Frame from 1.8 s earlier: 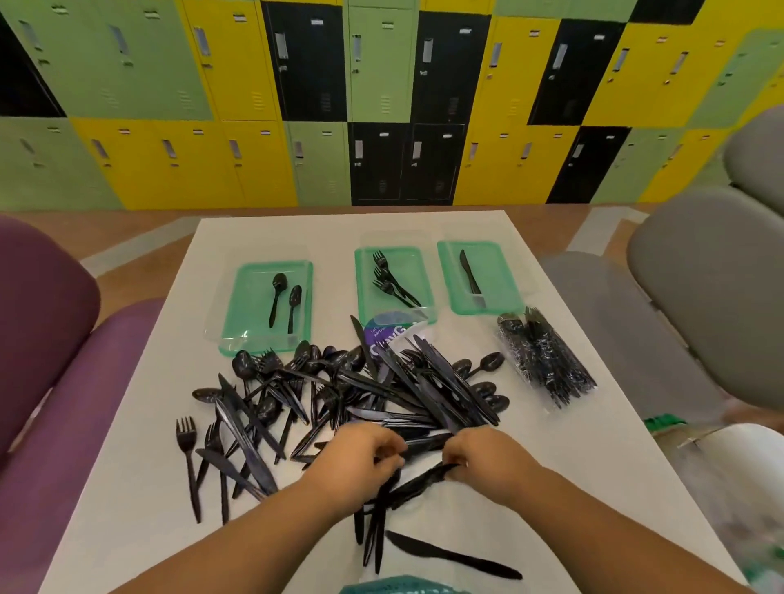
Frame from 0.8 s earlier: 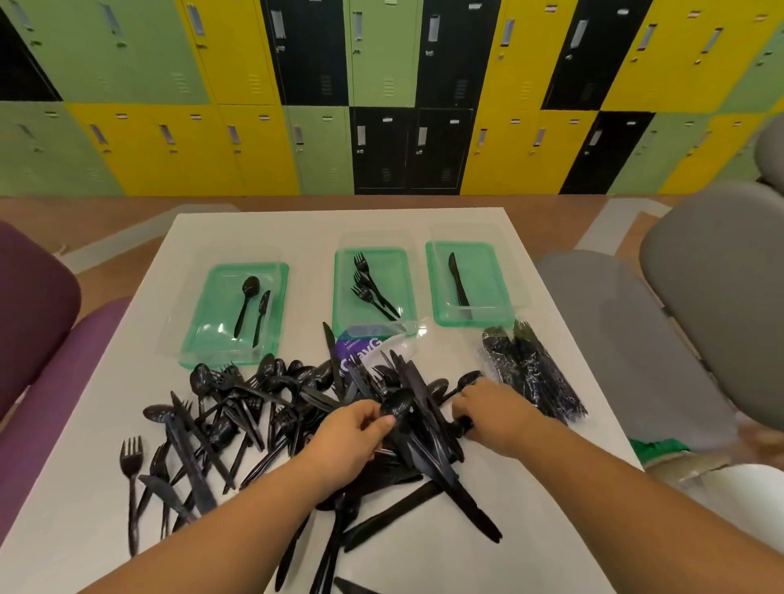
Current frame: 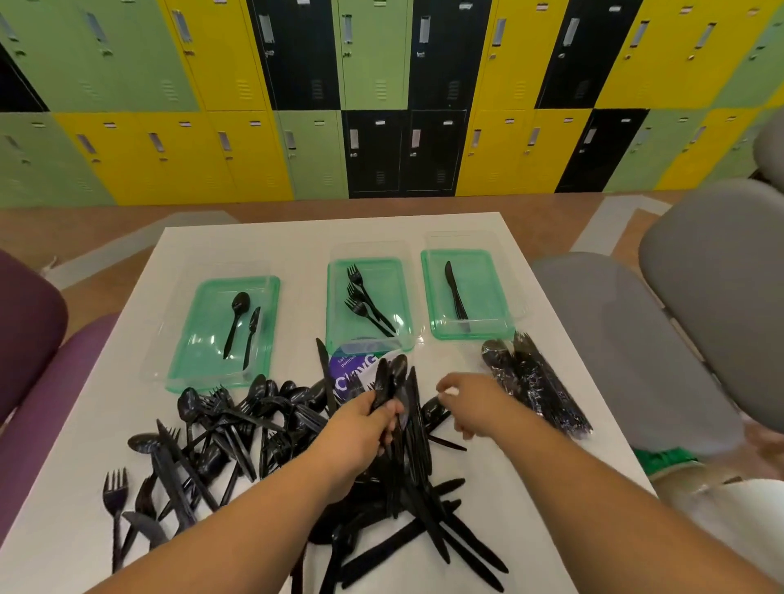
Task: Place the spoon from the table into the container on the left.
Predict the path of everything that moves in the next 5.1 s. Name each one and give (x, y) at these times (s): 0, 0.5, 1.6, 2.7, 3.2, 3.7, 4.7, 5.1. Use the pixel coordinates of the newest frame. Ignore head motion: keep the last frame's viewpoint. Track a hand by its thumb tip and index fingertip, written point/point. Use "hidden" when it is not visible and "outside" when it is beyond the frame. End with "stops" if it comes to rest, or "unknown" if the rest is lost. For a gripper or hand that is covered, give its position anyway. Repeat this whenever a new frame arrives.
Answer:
bunch of black plastic spoons: (381, 394) (367, 396) (356, 409) hidden (219, 321) (211, 329) stops
bunch of black plastic spoons: hidden hidden hidden hidden hidden (237, 396) (215, 364) (251, 408)
left hand: (394, 401)/(405, 412) (380, 405)/(391, 412) (366, 439)/(385, 437) unknown
right hand: (440, 392)/(440, 394) (426, 405)/(435, 407) (452, 410)/(452, 414) (325, 385)/(312, 389) (308, 381)/(305, 376) (298, 389)/(296, 382) (296, 415)/(294, 415) (290, 367)/(286, 377)

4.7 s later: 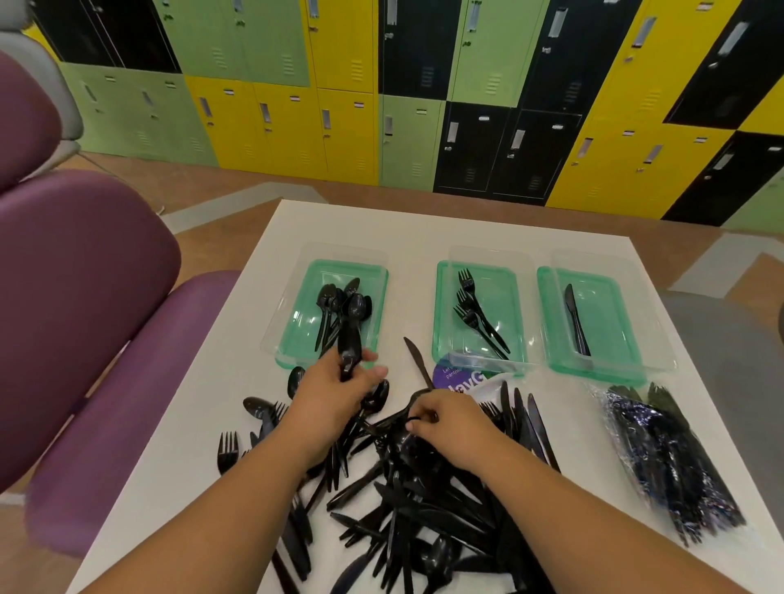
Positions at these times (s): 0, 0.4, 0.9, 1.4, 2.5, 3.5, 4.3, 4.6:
bunch of black plastic spoons: (349, 358) (370, 408) (404, 446) (352, 395) (335, 296) (331, 318) stops
small bunch of black plastic spoons: hidden hidden hidden hidden (364, 396) (365, 388) (404, 376) (398, 354)
left hand: (384, 364)/(378, 360) (390, 414)/(382, 433) (407, 458)/(398, 452) (369, 404)/(365, 408) (333, 316)/(331, 310) (284, 395)/(297, 387) (292, 398)/(285, 414) (317, 400)/(292, 416)
right hand: (406, 423)/(404, 423) (410, 373)/(403, 382) (429, 403)/(416, 381) (420, 418)/(410, 405) (417, 366)/(410, 359) (361, 381)/(380, 401) (398, 377)/(401, 395) (384, 352)/(382, 358)

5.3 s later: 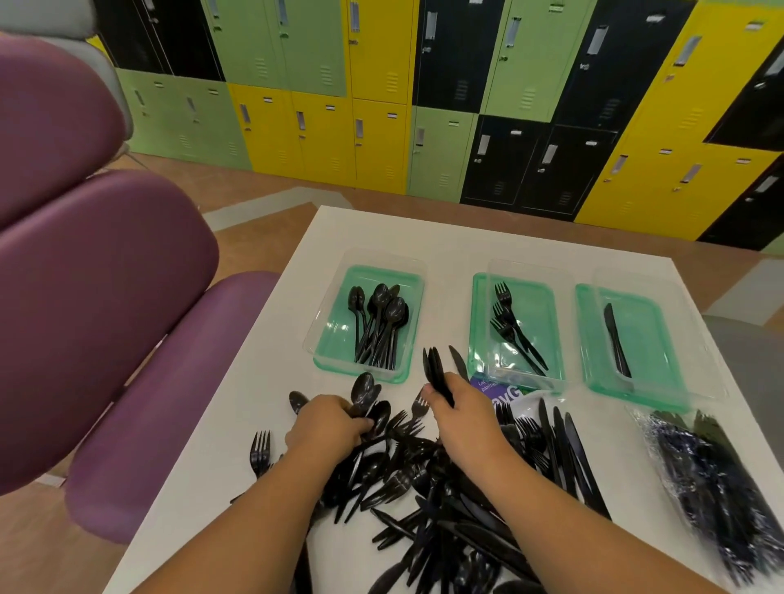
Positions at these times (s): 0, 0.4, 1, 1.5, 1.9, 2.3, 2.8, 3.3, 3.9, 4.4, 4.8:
bunch of black plastic spoons: (360, 404) (365, 391) (372, 375) (392, 348) (396, 361) (370, 314) (372, 307) (380, 314) stops
small bunch of black plastic spoons: (439, 382) (414, 400) (441, 391) (452, 343) (428, 352) (382, 305) (385, 303) (383, 311) hidden hidden hidden
bunch of black plastic spoons: hidden hidden hidden hidden hidden hidden hidden (316, 433) (342, 400) (335, 414) (339, 557)
left hand: (373, 418)/(360, 423) (383, 406)/(366, 424) (372, 388)/(385, 397) (422, 358)/(422, 352) (418, 366)/(421, 353) (381, 330)/(387, 322) (375, 312)/(359, 319) (325, 391)/(308, 407) (335, 414)/(326, 424) (326, 435)/(343, 434) (341, 557)/(339, 542)
right hand: (425, 383)/(420, 384) (384, 411)/(386, 408) (424, 398)/(417, 400) (420, 342)/(420, 347) (408, 345)/(410, 365) (436, 336)/(425, 340) (460, 367)/(437, 378) (436, 388)/(420, 394) (386, 479)/(380, 479) (380, 489)/(375, 490) (392, 485)/(387, 486)

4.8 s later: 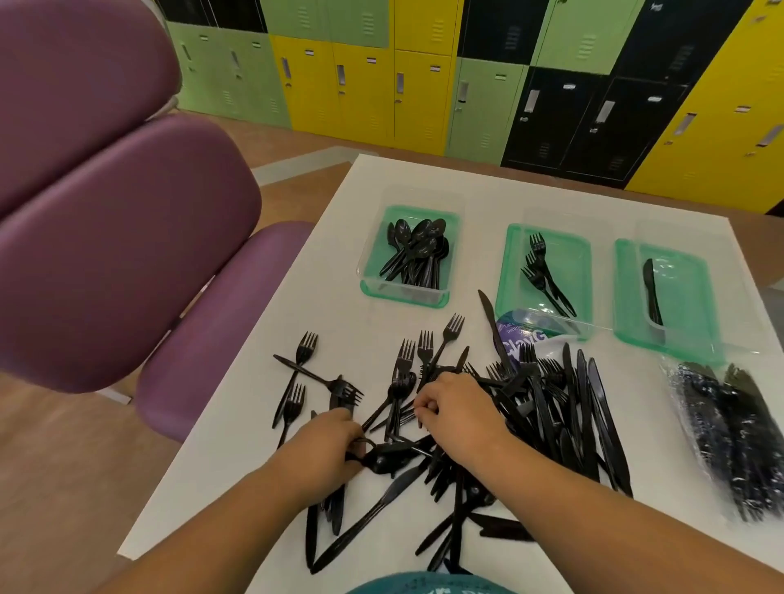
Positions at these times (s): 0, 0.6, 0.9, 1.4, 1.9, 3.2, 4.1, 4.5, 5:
bunch of black plastic spoons: (365, 454) (377, 422) (367, 363) (394, 375) (384, 378) (427, 366) (417, 334) (448, 349) (443, 399)
left hand: (367, 454)/(365, 444) (382, 438)/(373, 435) (376, 370)/(380, 380) (406, 390)/(387, 390) (388, 400)/(381, 395) (419, 377)/(420, 383) (449, 361)/(440, 370) (447, 362)/(447, 361) (450, 434)/(420, 420)
right hand: (415, 399)/(410, 401) (505, 368)/(498, 366) (470, 386)/(473, 388) (473, 414)/(472, 381) (481, 406)/(464, 379) (464, 436)/(448, 407) (477, 408)/(469, 391) (477, 382)/(466, 370) (514, 433)/(502, 426)

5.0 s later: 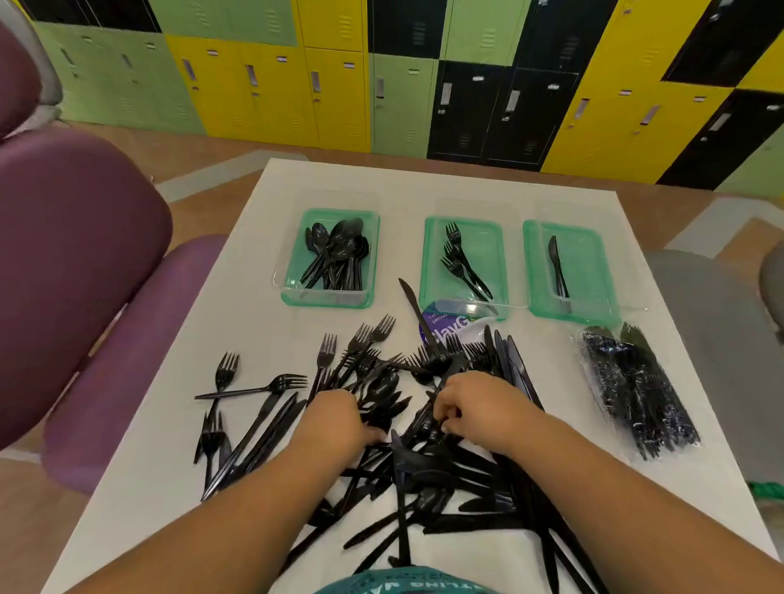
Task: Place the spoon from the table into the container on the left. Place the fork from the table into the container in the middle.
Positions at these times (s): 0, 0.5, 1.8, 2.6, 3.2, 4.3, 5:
bunch of black plastic spoons: (375, 399) (370, 369) (311, 226) (317, 248) stops
black plastic spoon: hidden hidden hidden (403, 497) (403, 497) (381, 480) (407, 412)
left hand: (384, 433)/(354, 424) (377, 384)/(369, 377) (317, 243)/(306, 231) (350, 289)/(349, 264) (377, 468)/(396, 450) (408, 512)/(387, 476) (396, 381)/(404, 389)
right hand: (442, 421)/(432, 415) (431, 433)/(416, 397) (424, 311)/(421, 296) (421, 364)/(413, 353) (432, 517)/(422, 487) (420, 471)/(420, 460) (399, 421)/(388, 421)

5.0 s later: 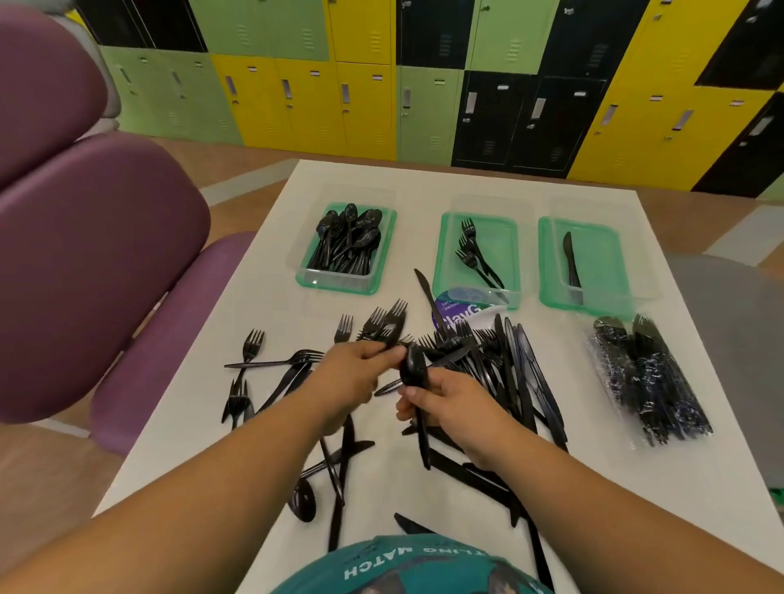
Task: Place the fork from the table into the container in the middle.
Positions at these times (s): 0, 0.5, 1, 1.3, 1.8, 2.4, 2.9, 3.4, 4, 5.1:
black plastic spoon: (418, 394) (413, 387) (432, 390) (406, 379) (339, 249) (349, 232) (346, 232) hidden hidden hidden
black plastic spoon: (299, 487) (288, 477) (350, 406) (373, 375) (331, 253) (338, 230) (334, 234) hidden hidden hidden
bunch of black plastic forks: hidden hidden (338, 349) (338, 349) (338, 349) (338, 349) (338, 345) (344, 345) (349, 318) (310, 366)
left hand: (403, 350)/(411, 358) (293, 480)/(316, 450) (373, 400)/(373, 402) (389, 370)/(404, 371) (336, 269)/(350, 254) (341, 237)/(340, 224) (357, 332)/(334, 327) (352, 349)/(336, 346) (348, 312)/(347, 317) (322, 392)/(310, 382)
right hand: (405, 388)/(395, 388) (403, 390)/(389, 395) (418, 378)/(402, 389) (397, 364)/(380, 369) (448, 346)/(425, 356) (424, 334)/(413, 334) (405, 341)/(403, 335) (442, 340)/(430, 336) (379, 360)/(391, 372) (385, 362)/(395, 358)

